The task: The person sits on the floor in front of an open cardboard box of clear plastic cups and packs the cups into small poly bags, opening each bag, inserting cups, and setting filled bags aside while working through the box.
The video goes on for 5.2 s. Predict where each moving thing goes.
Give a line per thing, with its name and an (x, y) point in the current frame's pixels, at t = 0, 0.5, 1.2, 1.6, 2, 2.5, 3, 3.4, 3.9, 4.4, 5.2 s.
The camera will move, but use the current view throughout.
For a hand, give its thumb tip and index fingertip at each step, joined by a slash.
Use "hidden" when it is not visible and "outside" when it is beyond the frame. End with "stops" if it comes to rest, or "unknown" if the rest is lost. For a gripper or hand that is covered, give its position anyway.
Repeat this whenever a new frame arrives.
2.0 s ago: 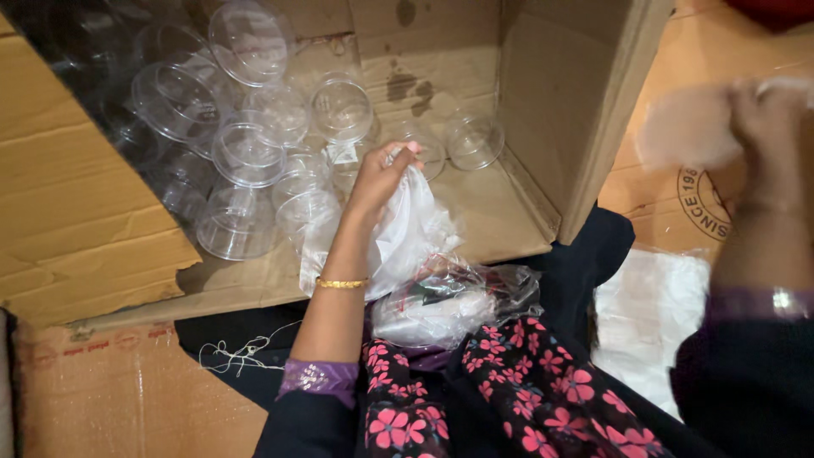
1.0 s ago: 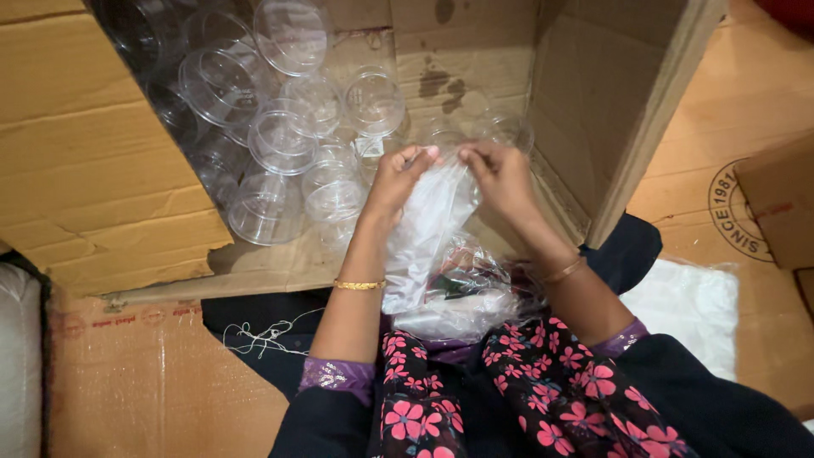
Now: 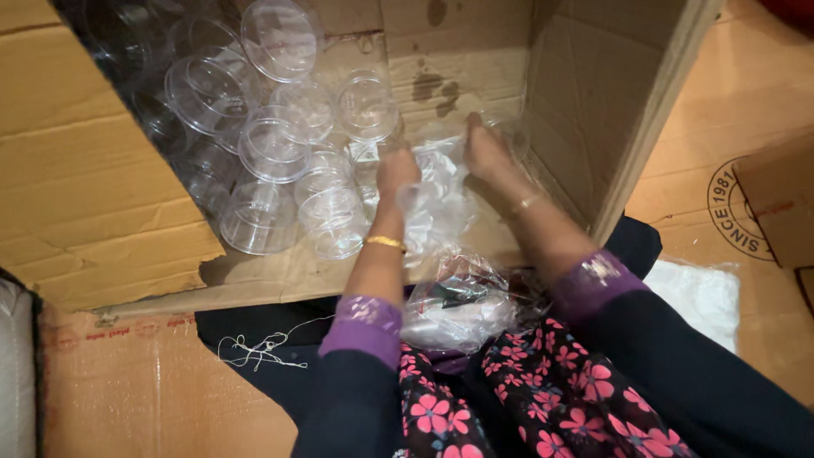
crumpled bunch of poly bags: (430, 229) (428, 235) (431, 236) (446, 225) (439, 214) (438, 236) (441, 237) (428, 235) (461, 221) (403, 238) (424, 233)
small clear poly bag: (436, 172) (422, 136) (509, 251) (721, 164) hidden hidden hidden hidden hidden hidden hidden
clear plastic cup: (439, 157) (439, 165) (513, 252) (706, 169) hidden hidden hidden hidden hidden hidden hidden
small clear poly bag: hidden hidden hidden hidden hidden (455, 194) (449, 196) (483, 180) (487, 171) (436, 197) (451, 167)
clear plastic cup: (506, 135) (506, 135) (506, 135) (506, 135) (506, 135) (506, 135) (506, 135) (506, 135) (506, 135) (434, 183) (464, 188)
left hand: (411, 150)/(410, 151) (419, 165)/(415, 148) (469, 147)/(471, 152) (459, 154)/(461, 151) (427, 124)/(450, 147) (445, 144)/(452, 159) (424, 132)/(427, 156) (437, 149)/(434, 157) (458, 152)/(458, 157) (397, 165)/(406, 153) (448, 164)/(450, 148)
right hand: (467, 141)/(466, 117) (461, 148)/(458, 155) (524, 190)/(501, 192) (743, 113)/(741, 125) (649, 103)/(648, 98) (482, 156)/(480, 156) (476, 164)/(473, 177) (589, 120)/(576, 142) (511, 116)/(507, 106) (460, 155)/(449, 144) (474, 144)/(446, 148)

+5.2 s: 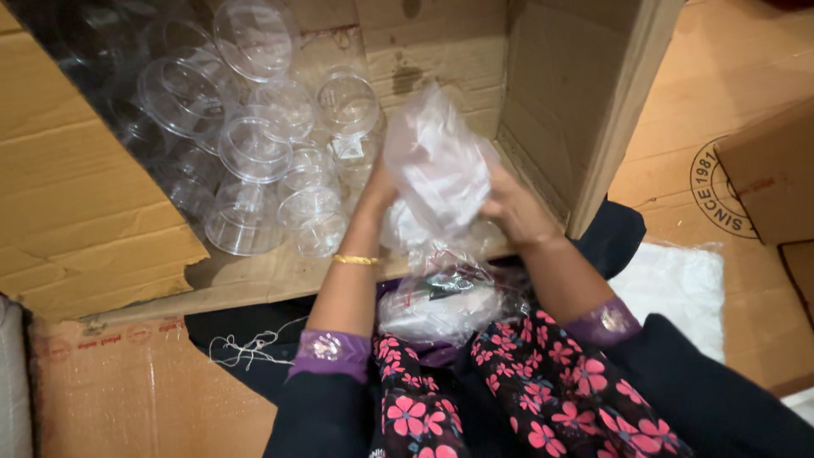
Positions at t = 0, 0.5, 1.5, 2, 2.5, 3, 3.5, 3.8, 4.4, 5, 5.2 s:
crumpled bunch of poly bags: (413, 226) (441, 212) (428, 207) (375, 297) (371, 275) (395, 238) (417, 219) (441, 198) (477, 186) (423, 195) (411, 174)
small clear poly bag: (436, 159) (688, 209) hidden hidden hidden hidden hidden hidden hidden hidden hidden
clear plastic cup: (441, 178) (707, 208) hidden hidden hidden hidden hidden hidden hidden hidden hidden
small clear poly bag: hidden hidden (441, 168) (420, 352) (353, 176) (381, 157) (429, 190) (570, 247) hidden hidden hidden
clear plastic cup: (312, 219) (312, 219) (312, 219) (312, 219) (358, 199) (383, 189) (426, 197) (577, 273) hidden hidden hidden
small clear poly bag: hidden hidden hidden hidden hidden hidden hidden hidden hidden (430, 169) (400, 215)
left hand: (433, 157)/(435, 140) (434, 132)/(441, 127) (411, 142)/(425, 149) (331, 348)/(328, 348) (314, 220)/(302, 200) (367, 215)/(354, 209) (375, 150)/(369, 140) (415, 129)/(409, 105) (385, 112)/(409, 104) (408, 151)/(420, 148) (339, 196)/(353, 204)
right hand: (458, 135)/(430, 141) (721, 150)/(712, 175) (466, 138)/(459, 136) (489, 265)/(482, 283) (366, 189)/(362, 171) (404, 185)/(400, 190) (438, 136)/(402, 158) (582, 205)/(567, 208) (695, 10)/outside (445, 141)/(441, 136) (458, 170)/(455, 196)

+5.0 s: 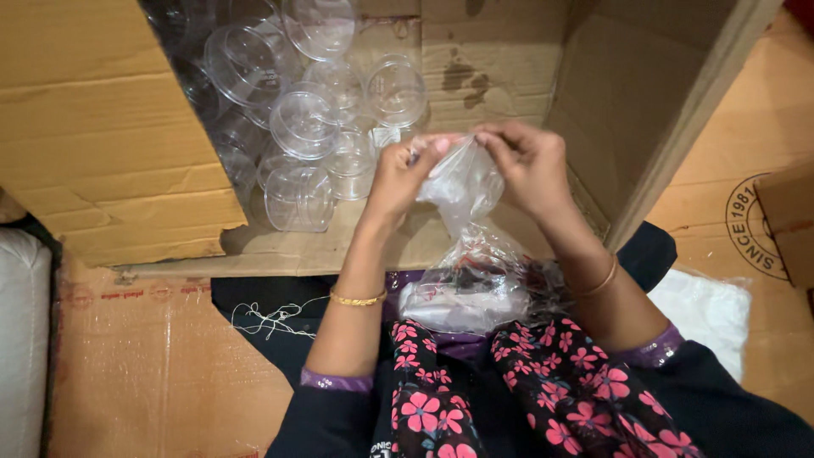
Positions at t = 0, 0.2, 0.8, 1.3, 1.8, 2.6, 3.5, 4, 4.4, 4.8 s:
crumpled bunch of poly bags: (455, 193) (450, 170) (434, 206) (427, 224) (428, 224) hidden hidden hidden hidden hidden
small clear poly bag: (466, 168) (433, 209) (339, 164) (463, 190) (488, 159) (682, 250) hidden hidden hidden hidden
clear plastic cup: (305, 121) (305, 121) (319, 126) (456, 188) (467, 180) (678, 255) hidden hidden hidden hidden
small clear poly bag: hidden hidden hidden hidden hidden (455, 192) (464, 168) (476, 182) (466, 202) (418, 109)
left hand: (447, 148)/(459, 146) (376, 182)/(388, 192) (275, 115)/(277, 115) (428, 171)/(421, 149) (428, 191)/(425, 198) (478, 133)/(481, 126) (442, 105)/(467, 99) (456, 167)/(461, 126) (409, 178)/(410, 188) (377, 89)/(367, 74)
right hand: (484, 143)/(481, 137) (498, 171)/(489, 197) (355, 104)/(326, 81) (491, 163)/(482, 153) (487, 172)/(480, 180) (742, 178)/(710, 200) (477, 171)/(480, 152) (494, 153)/(490, 142) (526, 166)/(520, 191) (431, 63)/(424, 56)

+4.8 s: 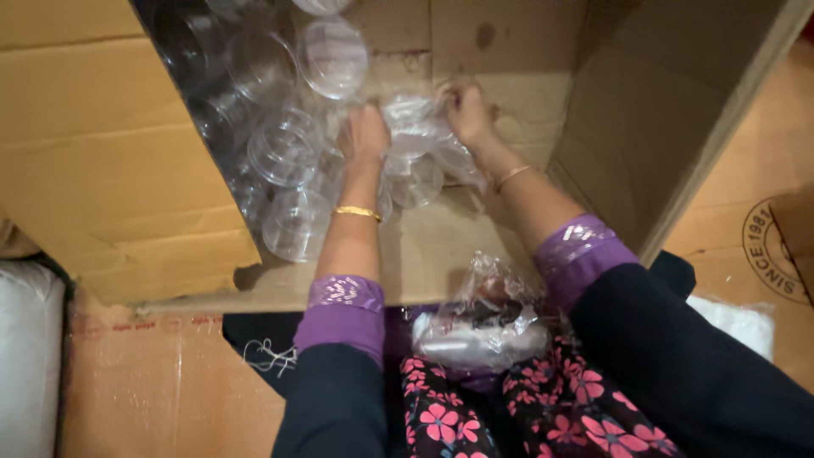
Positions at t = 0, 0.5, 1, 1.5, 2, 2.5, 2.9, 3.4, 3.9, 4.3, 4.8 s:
clear printed packet of poly bags: (483, 321) (483, 321) (483, 321) (483, 321) (483, 321) (483, 321) (495, 277) (470, 269) (500, 186) (476, 250) (416, 268)
small clear poly bag: (426, 134) (464, 161) (443, 133) (509, 156) (466, 245) (775, 250) hidden hidden hidden hidden hidden
clear plastic cup: (411, 125) (436, 145) (433, 150) (453, 154) (460, 288) (762, 258) hidden hidden hidden hidden hidden
left hand: (386, 114)/(376, 100) (406, 123)/(408, 118) (396, 148)/(397, 153) (407, 142)/(405, 145) (472, 117)/(469, 117) (484, 225)/(487, 217) (440, 219)/(447, 211) (436, 191)/(438, 183) (450, 209)/(459, 191) (431, 239)/(430, 210) (372, 264)/(379, 247)
right hand: (439, 89)/(431, 83) (460, 108)/(453, 108) (461, 123)/(451, 115) (488, 133)/(488, 122) (520, 169)/(457, 207) (790, 185)/(792, 172) (761, 159)/(764, 133) (514, 299)/(514, 293) (548, 175)/(548, 169) (544, 212)/(533, 201) (497, 235)/(477, 229)

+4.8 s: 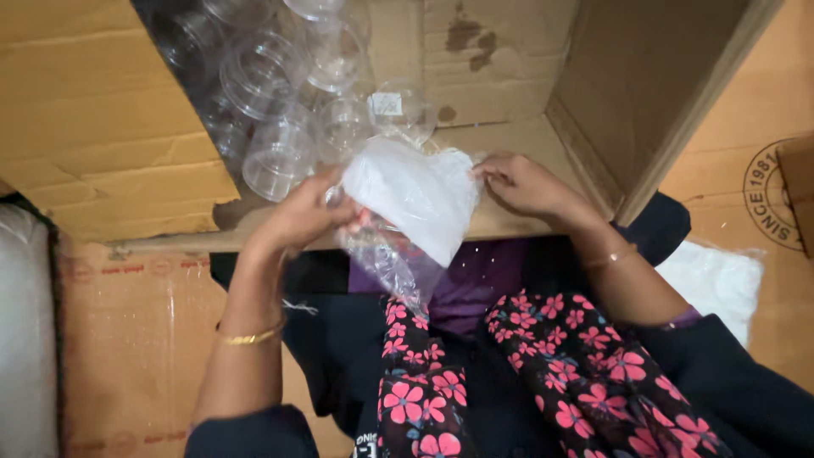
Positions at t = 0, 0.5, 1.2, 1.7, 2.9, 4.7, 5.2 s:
clear printed packet of poly bags: (407, 214) (377, 255) (351, 289) (344, 302) (358, 276) (358, 276) (350, 290)
small clear poly bag: hidden hidden (381, 208) (425, 216) (431, 167) (630, 216) hidden
clear plastic cup: (347, 125) (347, 125) (347, 125) (347, 125) (347, 125) (625, 251) hidden
left hand: (361, 208)/(369, 191) (312, 289)/(305, 238) (248, 306)/(236, 290) (358, 276)/(367, 255) (387, 117)/(379, 122) (424, 116)/(430, 116) (362, 205)/(370, 199)
right hand: (492, 181)/(471, 175) (441, 208)/(436, 202) (404, 191)/(400, 175) (442, 136)/(444, 128) (467, 109)/(462, 101) (649, 182)/(629, 183) unknown

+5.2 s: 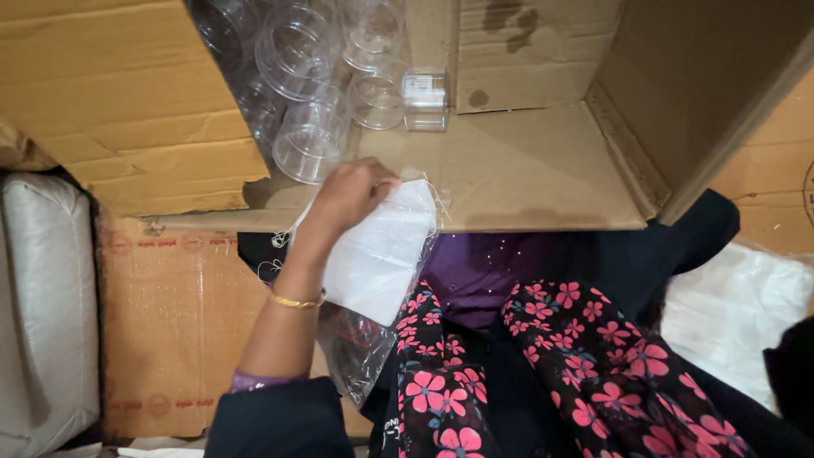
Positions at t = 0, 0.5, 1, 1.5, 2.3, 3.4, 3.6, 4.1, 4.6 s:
clear printed packet of poly bags: (371, 274) (373, 268) (354, 259) (356, 261) (345, 343) (317, 353) stops
clear plastic cup: (426, 100) (426, 100) (426, 100) (426, 100) (426, 100) (426, 100) (426, 100) (470, 109) (524, 86)
flat stack of white poly bags: hidden hidden (365, 217) (367, 221) (389, 146) (382, 233) (404, 223) (420, 210) (421, 195)
left hand: (386, 189)/(395, 183) (378, 176)/(379, 169) (343, 167)/(337, 159) (348, 167)/(339, 161) (251, 82)/(228, 19) (307, 199)/(293, 146) (391, 179)/(395, 151) (409, 171)/(417, 159) (326, 199)/(338, 189)

